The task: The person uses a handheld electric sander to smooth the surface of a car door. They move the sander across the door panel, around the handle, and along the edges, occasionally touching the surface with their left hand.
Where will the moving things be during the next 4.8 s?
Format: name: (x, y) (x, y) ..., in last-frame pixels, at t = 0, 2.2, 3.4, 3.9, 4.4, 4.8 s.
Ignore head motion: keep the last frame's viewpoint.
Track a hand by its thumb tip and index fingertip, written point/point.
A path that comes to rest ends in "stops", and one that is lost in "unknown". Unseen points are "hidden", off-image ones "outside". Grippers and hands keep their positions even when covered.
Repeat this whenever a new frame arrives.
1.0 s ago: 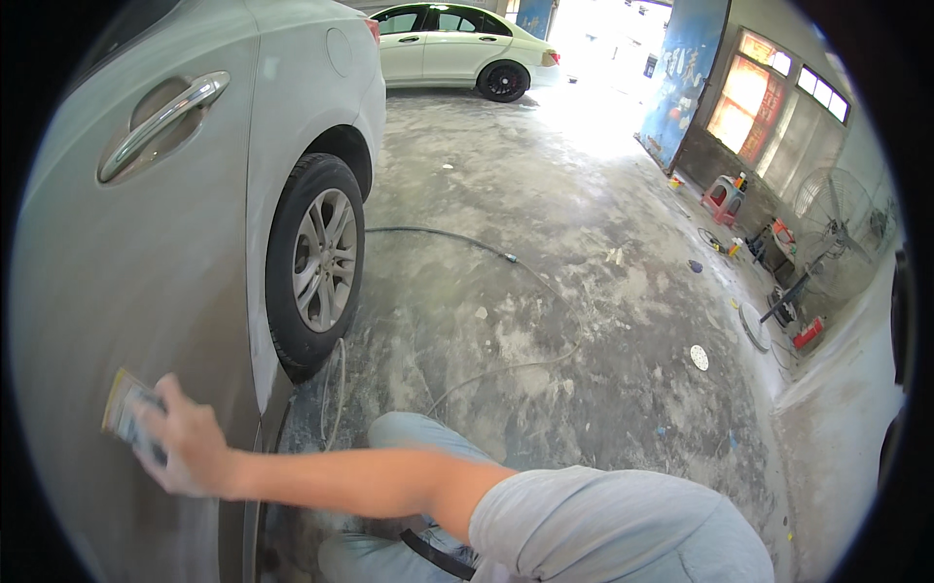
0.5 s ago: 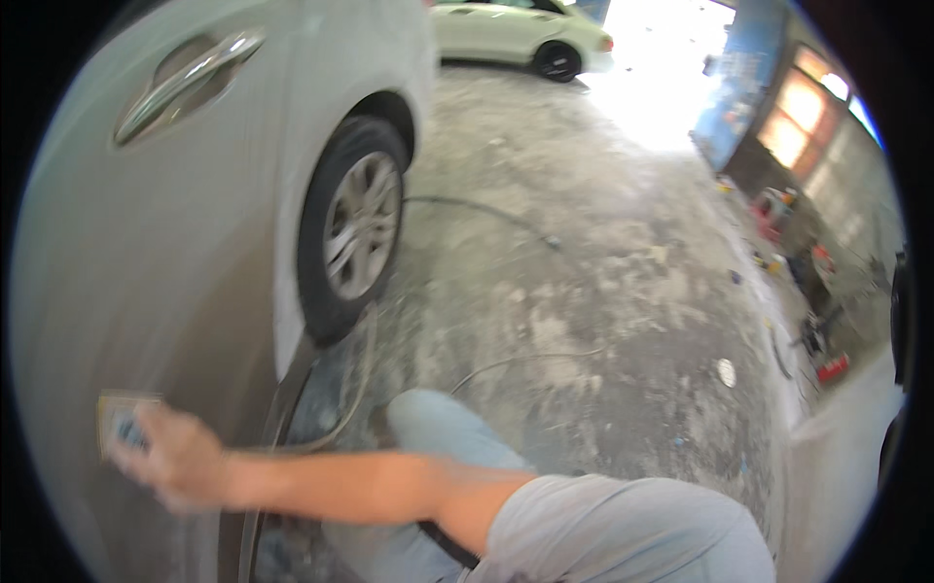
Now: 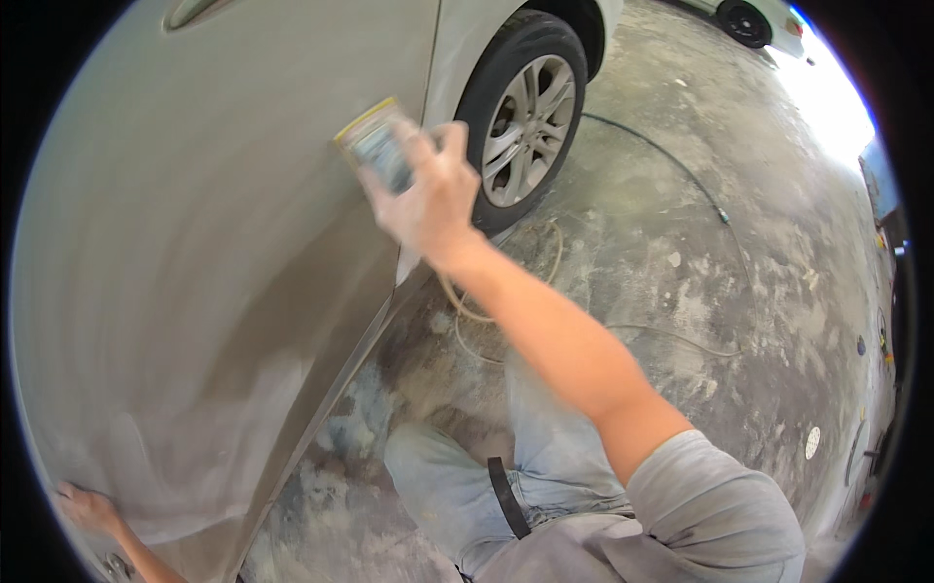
blue handheld sander with yellow pad: (378, 150) (224, 366) (272, 307) (366, 221) (257, 385) (377, 234)
right hand: (370, 174)/(393, 123) (236, 391)/(216, 364) (272, 337)/(274, 302) (347, 232)/(383, 199) (265, 404)/(253, 388) (349, 246)/(387, 214)

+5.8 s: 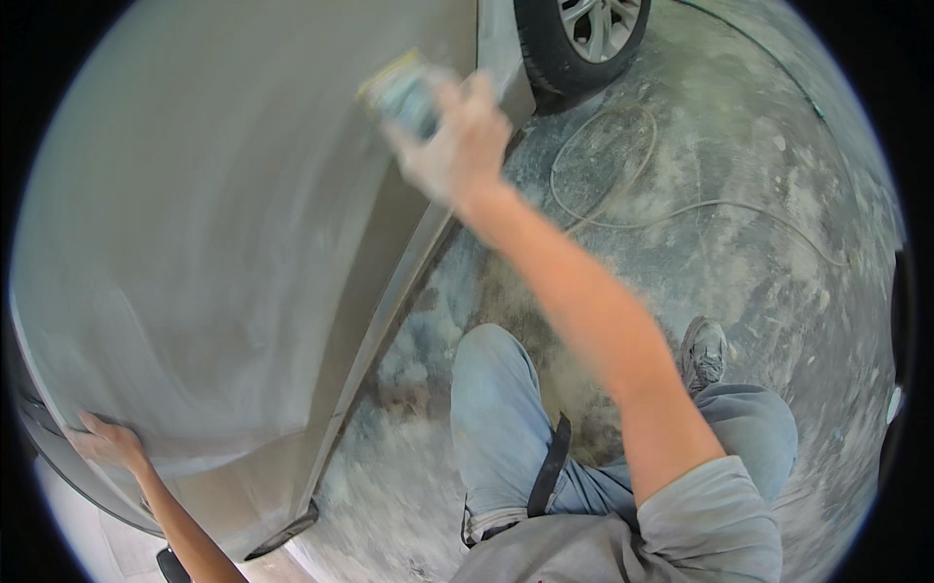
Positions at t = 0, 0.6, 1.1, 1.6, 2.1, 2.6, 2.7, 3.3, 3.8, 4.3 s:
blue handheld sander with yellow pad: (404, 98) (460, 53) (467, 22) outside (462, 104) (449, 140) (460, 101) (451, 140) (449, 159) (466, 135)
right hand: (390, 132)/(419, 85) (440, 69)/(477, 40) (447, 33)/(485, 9) (449, 7)/outside (446, 104)/(484, 90) (433, 133)/(472, 117) (441, 100)/(482, 93) (438, 128)/(474, 133) (439, 150)/(469, 157) (456, 126)/(485, 134)

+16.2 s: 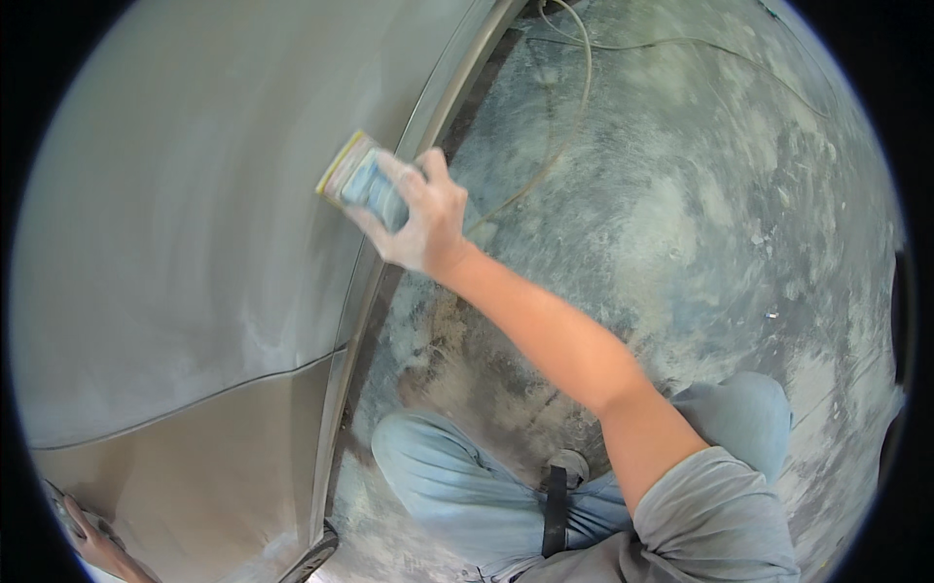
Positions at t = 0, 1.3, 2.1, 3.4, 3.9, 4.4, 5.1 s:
blue handheld sander with yellow pad: (366, 184) (438, 1) (433, 177) (386, 319) (383, 335) (406, 258) (452, 141)
right hand: (356, 214)/(379, 159) (409, 26)/outside (423, 197)/(449, 174) (383, 345)/(390, 313) (378, 364)/(383, 331) (395, 287)/(414, 251) (439, 159)/(463, 137)

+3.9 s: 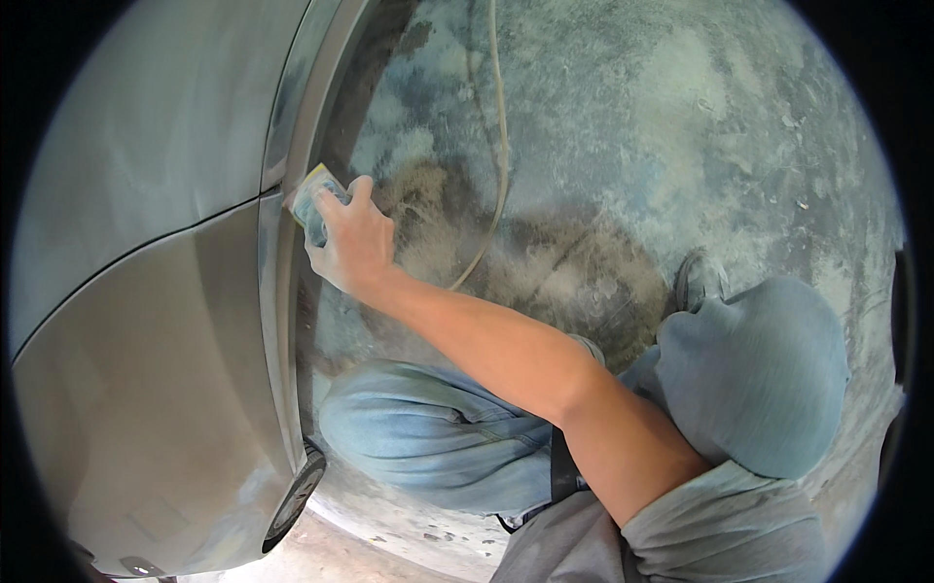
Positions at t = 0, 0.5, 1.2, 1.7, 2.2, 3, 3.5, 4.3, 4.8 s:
blue handheld sander with yellow pad: (318, 204) (340, 89) outside outside outside hidden hidden hidden hidden
right hand: (316, 245)/(317, 197) (328, 129)/(353, 79) outside outside outside unknown

